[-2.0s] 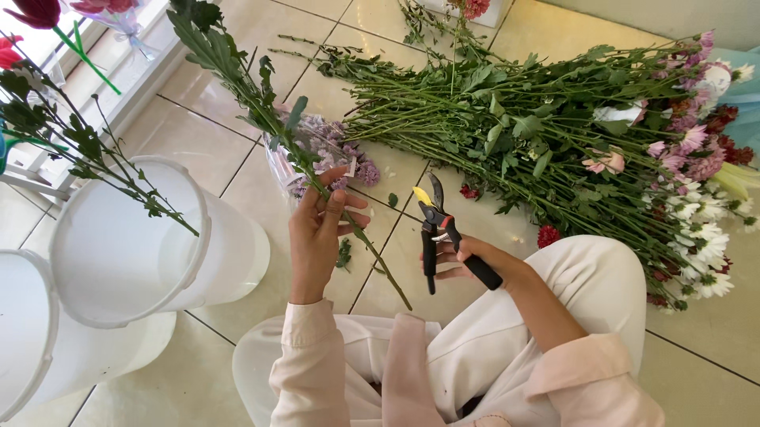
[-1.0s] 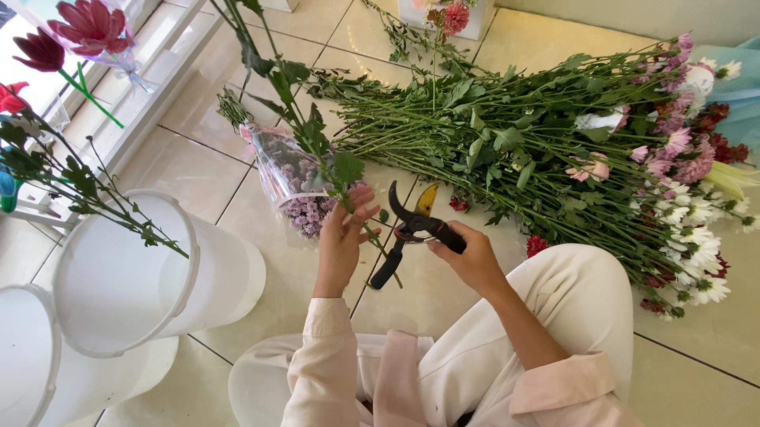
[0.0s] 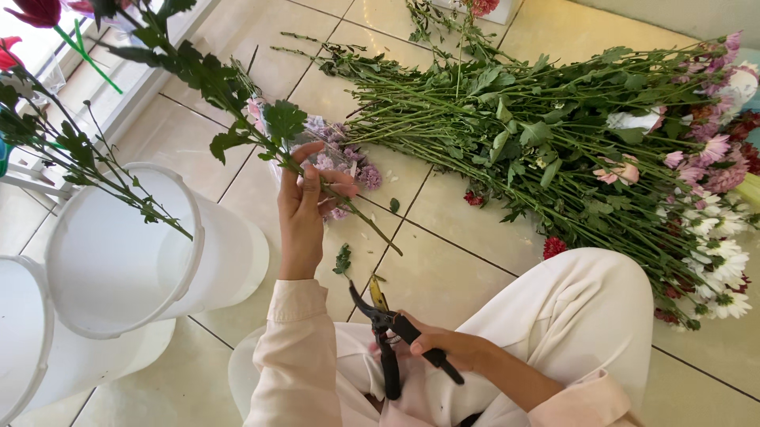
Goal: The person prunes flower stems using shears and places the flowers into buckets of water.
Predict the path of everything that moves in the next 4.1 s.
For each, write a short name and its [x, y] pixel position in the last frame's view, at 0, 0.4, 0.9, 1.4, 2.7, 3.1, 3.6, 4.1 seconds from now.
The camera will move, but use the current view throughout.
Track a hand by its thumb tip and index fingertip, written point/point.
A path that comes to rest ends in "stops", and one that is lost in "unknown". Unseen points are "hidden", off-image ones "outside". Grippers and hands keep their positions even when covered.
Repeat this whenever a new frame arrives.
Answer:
black pruning shears with yellow blade: [388, 326] [394, 323] [462, 219] [436, 208] [416, 251] [419, 249] stops
leafy white chrysanthemum stem: [220, 89] [254, 77] [212, 81] [298, 68] [238, 86] [236, 90] [263, 80] [280, 87]
left hand: [312, 173]/[323, 157] [317, 175]/[329, 151] [278, 170]/[282, 130] [411, 207]/[416, 199] [374, 181]/[380, 176] [381, 186]/[387, 180] [391, 186]/[397, 183] [397, 190]/[399, 186]
right hand: [413, 353]/[386, 338] [399, 345]/[386, 336] [482, 250]/[428, 218] [450, 233]/[410, 203] [415, 297]/[406, 264] [415, 289]/[401, 253] [416, 287]/[406, 255] [421, 285]/[412, 265]

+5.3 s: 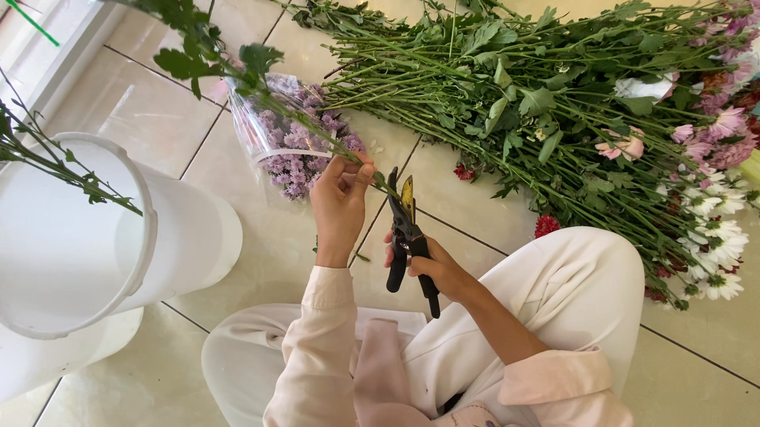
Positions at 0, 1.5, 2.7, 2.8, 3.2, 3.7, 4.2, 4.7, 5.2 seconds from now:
black pruning shears with yellow blade: [407, 234] [411, 231] [406, 239] [406, 237] [417, 239] [422, 230] [419, 237] [414, 246] [407, 249]
leafy white chrysanthemum stem: [220, 59] [238, 57] [199, 51] [186, 51] outside outside [68, 66] [75, 60] outside
left hand: [369, 169]/[368, 166] [379, 167]/[377, 164] [359, 174]/[358, 169] [356, 185]/[354, 179] [43, 257]/[39, 255] [125, 244]/[131, 244] [166, 248]/[180, 245] [148, 236]/[154, 251] [125, 215]/[141, 221]
right hand: [409, 280]/[383, 250] [411, 267]/[394, 247] [406, 274]/[397, 251] [406, 274]/[399, 252] [416, 269]/[409, 242] [421, 254]/[412, 240] [416, 257]/[407, 245] [412, 268]/[401, 251] [406, 272]/[396, 258]

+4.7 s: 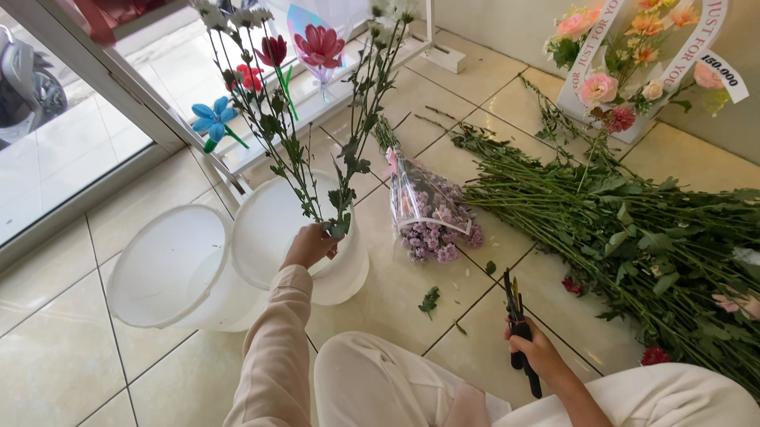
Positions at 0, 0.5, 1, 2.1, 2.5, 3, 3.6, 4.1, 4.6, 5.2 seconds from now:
black pruning shears with yellow blade: [519, 329] [515, 326] [528, 326] [481, 283] [535, 377] [543, 379] [544, 337] [543, 331] [539, 325] [541, 320]
leafy white chrysanthemum stem: [359, 136] [295, 143] [327, 178] stops
leafy white chrysanthemum stem: hidden hidden hidden [698, 321] outside outside outside [698, 21] outside [744, 56]
left hand: [335, 246]/[334, 257] [326, 228]/[331, 235] [288, 258]/[285, 261] [633, 275]/[639, 275] [667, 243]/[685, 234] [693, 215]/[685, 219] [745, 132]/[711, 154] [693, 65]/[689, 82] [750, 77]/[725, 105] [722, 99]/[756, 102]
right hand: [513, 347]/[504, 331] [510, 346]/[502, 332] [513, 353]/[506, 338] [476, 339]/[473, 333] [501, 344]/[499, 333] [508, 342]/[504, 332] [518, 345]/[512, 335] [520, 350]/[516, 338] [516, 352]/[513, 338] [516, 342]/[514, 331]

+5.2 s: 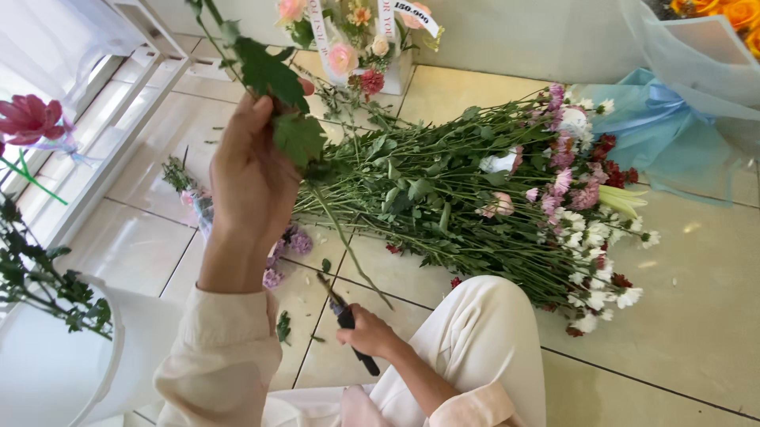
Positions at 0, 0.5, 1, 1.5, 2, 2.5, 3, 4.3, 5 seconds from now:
black pruning shears with yellow blade: [344, 316] [376, 296] [365, 310] [365, 310] [365, 310] [365, 310] [365, 310] [383, 295] [373, 293]
leafy white chrysanthemum stem: [243, 65] [59, 228] [26, 255] [53, 255] [85, 261] [86, 262] [43, 293] [144, 230] [80, 273]
left hand: [263, 108]/[293, 100] [159, 253]/[183, 215] [121, 273]/[116, 245] [99, 297]/[100, 262] [135, 306]/[142, 273] [160, 308]/[156, 277] [114, 322]/[110, 287] [275, 306]/[283, 302] [260, 330]/[268, 318]
right hand: [340, 343]/[345, 327] [377, 290]/[390, 270] [220, 306]/[215, 280] [254, 372]/[262, 363] [212, 360]/[216, 314] [194, 340]/[201, 316] [300, 365]/[304, 298] [373, 316]/[406, 282] [364, 322]/[400, 272]

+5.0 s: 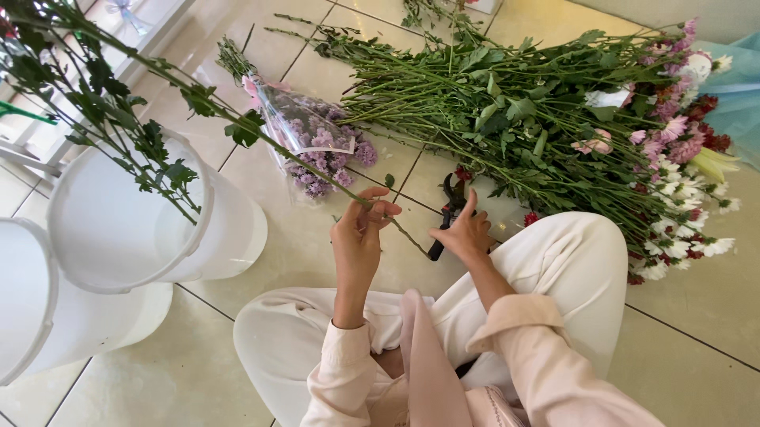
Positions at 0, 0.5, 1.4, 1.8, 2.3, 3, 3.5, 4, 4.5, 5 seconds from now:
black pruning shears with yellow blade: [451, 210] [443, 221] [440, 220] [450, 222] [449, 195] [435, 203] [438, 200] [428, 226] [500, 194] [458, 183]
leafy white chrysanthemum stem: [214, 104] [172, 106] [474, 51] [336, 39] [379, 47] [354, 36] [349, 40] [228, 38] [167, 62] [203, 41]
left hand: [377, 208]/[386, 199] [340, 201]/[349, 190] [428, 195]/[423, 190] [395, 171]/[395, 161] [405, 206]/[404, 180] [406, 180]/[418, 193] [412, 169]/[422, 183] [365, 161]/[391, 142] [331, 152]/[362, 130] [419, 174]/[422, 167]
right hand: [431, 239]/[475, 197] [457, 248]/[427, 217] [449, 250]/[418, 212] [456, 253]/[432, 217] [436, 229]/[464, 175] [455, 248]/[412, 223] [443, 247]/[400, 219] [428, 273]/[400, 233] [508, 223]/[476, 192] [450, 240]/[418, 197]

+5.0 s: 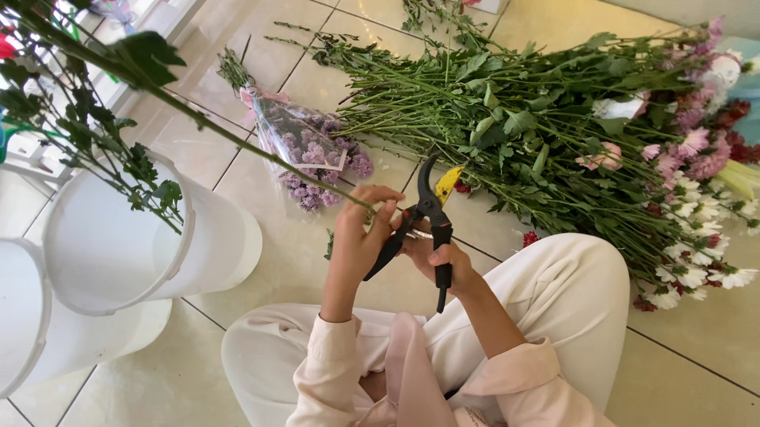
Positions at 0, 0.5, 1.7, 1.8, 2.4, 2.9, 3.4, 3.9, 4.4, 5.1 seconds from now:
black pruning shears with yellow blade: [426, 219] [412, 251] [396, 253] [396, 252] [397, 259] [399, 262] [393, 264] [406, 251] [384, 285] [398, 257]
leafy white chrysanthemum stem: [148, 85] [191, 134] [259, 97] [262, 94] [283, 91] [281, 93] [284, 90] [191, 116] [235, 102] [283, 104]
left hand: [389, 208]/[394, 198] [331, 176]/[351, 188] [372, 195]/[365, 180] [375, 195]/[369, 180] [381, 195]/[378, 182] [384, 196]/[381, 183] [369, 204]/[369, 192] [323, 207]/[327, 193] [346, 192]/[347, 181] [375, 194]/[375, 187]
right hand: [428, 272]/[397, 225] [410, 296]/[395, 247] [398, 299]/[377, 262] [398, 298]/[378, 264] [396, 298]/[381, 268] [394, 293]/[386, 273] [395, 298]/[387, 271] [404, 285]/[406, 255] [400, 330]/[366, 287] [400, 305]/[374, 266]

